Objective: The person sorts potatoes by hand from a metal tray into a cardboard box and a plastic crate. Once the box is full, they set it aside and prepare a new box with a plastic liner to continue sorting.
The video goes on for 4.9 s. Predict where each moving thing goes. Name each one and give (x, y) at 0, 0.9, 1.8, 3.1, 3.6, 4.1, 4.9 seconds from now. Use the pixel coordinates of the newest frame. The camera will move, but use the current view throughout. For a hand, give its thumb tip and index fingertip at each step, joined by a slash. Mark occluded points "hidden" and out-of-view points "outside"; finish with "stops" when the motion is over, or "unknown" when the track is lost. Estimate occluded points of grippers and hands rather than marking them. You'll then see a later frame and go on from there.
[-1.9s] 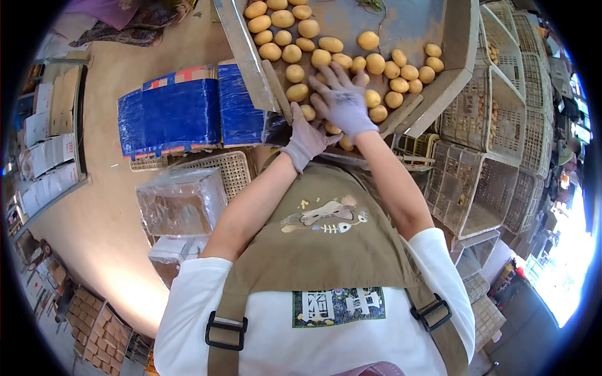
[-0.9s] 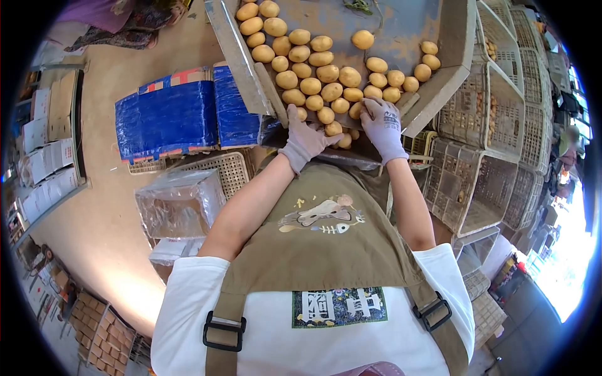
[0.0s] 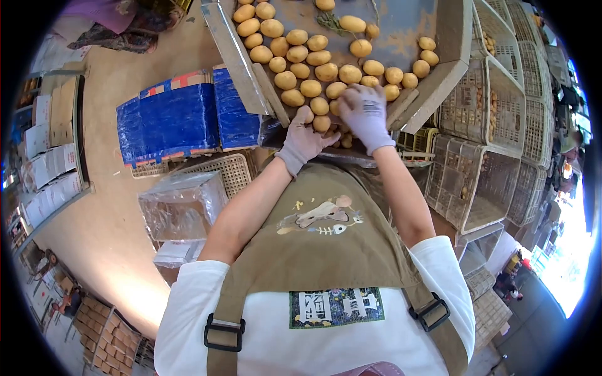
green leafy sprig: (331, 23) (331, 23) (331, 23) (333, 49) hidden hidden hidden
left hand: (304, 105)/(321, 103) (287, 101)/(328, 96) stops
right hand: (342, 103)/(343, 95) (351, 115)/(358, 86) (356, 51)/(360, 59) (338, 54)/(336, 45) (474, 66)/(480, 61) (357, 22)/(354, 10) (426, 100)/(427, 85)

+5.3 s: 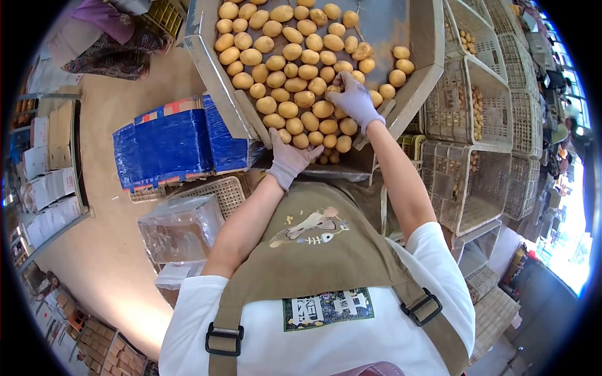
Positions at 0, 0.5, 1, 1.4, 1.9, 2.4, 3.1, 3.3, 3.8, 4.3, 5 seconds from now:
brown scarred potato: (362, 51) (361, 52) (398, 201) hidden hidden hidden hidden hidden hidden hidden hidden
oval yellow potato: (350, 19) (350, 19) (350, 19) (318, 15) (363, 40) hidden hidden hidden hidden hidden hidden
small yellow potato: hidden hidden hidden hidden hidden hidden (359, 76) (344, 83) (346, 90) hidden hidden
right hand: (329, 94)/(334, 80) (358, 62)/(361, 42) (410, 174)/(418, 160) (316, 27)/(314, 8) (340, 69)/(339, 50) (337, 44)/(329, 27) (351, 108)/(346, 90) (347, 89)/(343, 78) (345, 102)/(341, 84) (391, 188)/(394, 174) (317, 129)/(317, 104)

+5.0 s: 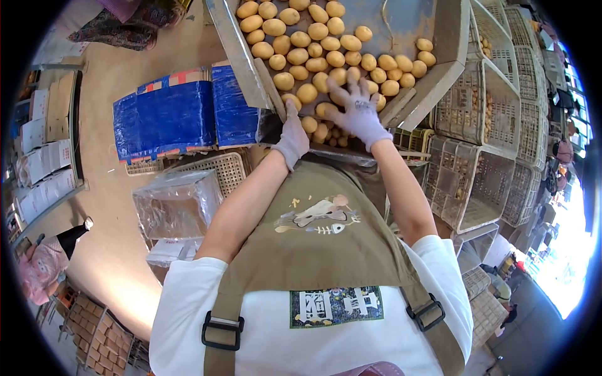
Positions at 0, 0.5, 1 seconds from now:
right hand: (335, 108)/(338, 83) (323, 93)/(323, 80) (320, 80)/(313, 67)

